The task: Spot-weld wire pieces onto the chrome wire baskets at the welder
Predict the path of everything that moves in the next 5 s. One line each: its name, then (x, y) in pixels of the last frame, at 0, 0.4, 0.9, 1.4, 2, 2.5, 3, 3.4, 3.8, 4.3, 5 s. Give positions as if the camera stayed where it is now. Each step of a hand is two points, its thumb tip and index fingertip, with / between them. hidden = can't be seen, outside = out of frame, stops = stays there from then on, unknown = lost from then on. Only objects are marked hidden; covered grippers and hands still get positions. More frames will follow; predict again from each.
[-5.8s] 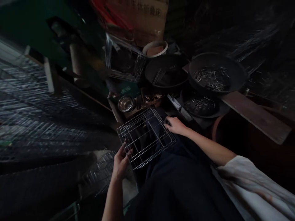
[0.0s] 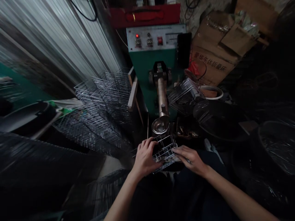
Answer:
chrome wire basket: (162, 153) (163, 153) (160, 151) (160, 148) (161, 146) (163, 143) (161, 141) (159, 137) (158, 137) (156, 134) (179, 144)
bunch of short wire pieces: (181, 157) (179, 155) (177, 150) (175, 147) (176, 144) (175, 142) (175, 137) (174, 134) (172, 133) (189, 142) (178, 155)
left hand: (160, 160)/(158, 144) (160, 160)/(157, 146) (157, 154)/(155, 139) (157, 151)/(155, 137) (157, 147)/(155, 133) (158, 143)/(155, 130) (157, 139)/(154, 127) (156, 136)/(153, 124) (156, 134)/(154, 122) (144, 148)/(135, 132) (170, 158)/(165, 143)
right hand: (178, 157)/(171, 150) (178, 156)/(172, 150) (173, 150)/(169, 143) (173, 147)/(168, 141) (171, 143)/(167, 138) (170, 138)/(167, 135) (172, 135)/(170, 134) (170, 133)/(169, 133) (169, 131)/(168, 132) (185, 146)/(188, 145) (173, 156)/(170, 155)

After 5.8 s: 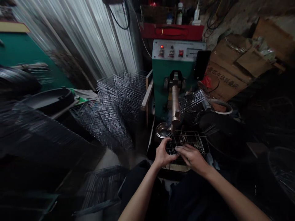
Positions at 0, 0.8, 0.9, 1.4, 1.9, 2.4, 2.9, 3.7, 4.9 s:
chrome wire basket: (188, 144) (184, 141) (184, 140) (180, 138) (180, 137) (176, 139) (171, 142) (184, 152) (188, 145)
bunch of short wire pieces: (183, 154) (180, 146) (180, 144) (180, 139) (181, 137) (195, 144) (196, 148) (181, 170) (182, 154)
left hand: (177, 155)/(172, 141) (174, 148)/(169, 134) (174, 146)/(169, 133) (173, 140)/(168, 128) (173, 138)/(168, 126) (167, 153)/(156, 140) (160, 156)/(152, 142) (170, 165)/(164, 140) (177, 154)/(173, 139)
right hand: (181, 153)/(173, 149) (177, 144)/(175, 144) (176, 142)/(175, 143) (178, 136)/(177, 137) (177, 134)/(177, 136) (194, 146)/(192, 144) (196, 153)/(199, 154) (182, 171)/(176, 169) (182, 153)/(173, 148)

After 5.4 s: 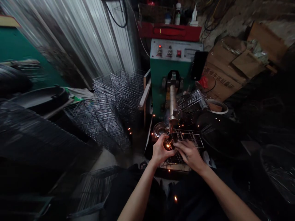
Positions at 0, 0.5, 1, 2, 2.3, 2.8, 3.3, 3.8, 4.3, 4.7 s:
chrome wire basket: (183, 144) (180, 139) (177, 137) (171, 138) (175, 137) (160, 151) (184, 149) (185, 147) (185, 143) (184, 142)
bunch of short wire pieces: (179, 149) (177, 140) (179, 136) (189, 140) (195, 150) (183, 166) (180, 158) (180, 155) (178, 149) (177, 149)
left hand: (174, 150)/(169, 136) (172, 143)/(168, 131) (171, 138)/(165, 126) (161, 150)/(150, 134) (165, 149)/(159, 137) (149, 161)/(141, 142) (174, 159)/(166, 137) (176, 157)/(168, 136) (176, 153)/(167, 133) (176, 151)/(168, 133)
right hand: (178, 147)/(173, 144) (175, 140)/(175, 142) (175, 134)/(175, 135) (186, 141)/(185, 140) (192, 152)/(194, 149) (182, 169)/(175, 161) (177, 156)/(174, 157) (180, 157)/(173, 153) (179, 152)/(171, 148) (179, 150)/(171, 147)

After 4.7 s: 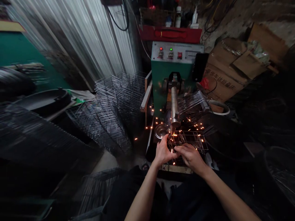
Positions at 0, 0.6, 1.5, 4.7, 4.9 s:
chrome wire basket: (187, 144) (182, 141) (179, 137) stops
bunch of short wire pieces: (180, 151) (178, 142) (180, 136) hidden hidden
left hand: (178, 154)/(170, 135) (176, 145)/(168, 129) (173, 139)/(166, 124) (171, 143)/(164, 125) (171, 143)/(165, 125)
right hand: (182, 152)/(173, 149) (178, 142)/(175, 139) (177, 134)/(179, 135) unknown

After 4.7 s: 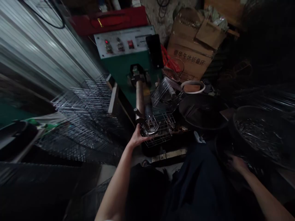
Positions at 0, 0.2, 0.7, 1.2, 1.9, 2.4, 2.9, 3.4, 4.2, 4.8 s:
chrome wire basket: (159, 130) (158, 128) (162, 142) (158, 145) (153, 148) (151, 146) (149, 141) (147, 137) (145, 134) (150, 130)
bunch of small wire clips: hidden hidden hidden hidden (159, 151) (157, 148) (156, 142) (154, 134) (155, 129) (168, 131)
left hand: (151, 137)/(142, 122) (151, 137)/(142, 122) (154, 158)/(142, 139) (148, 163)/(137, 143) (146, 164)/(134, 145) (145, 163)/(133, 143) (143, 156)/(132, 140) (141, 149)/(132, 134) (139, 143)/(129, 130) (144, 147)/(134, 133)

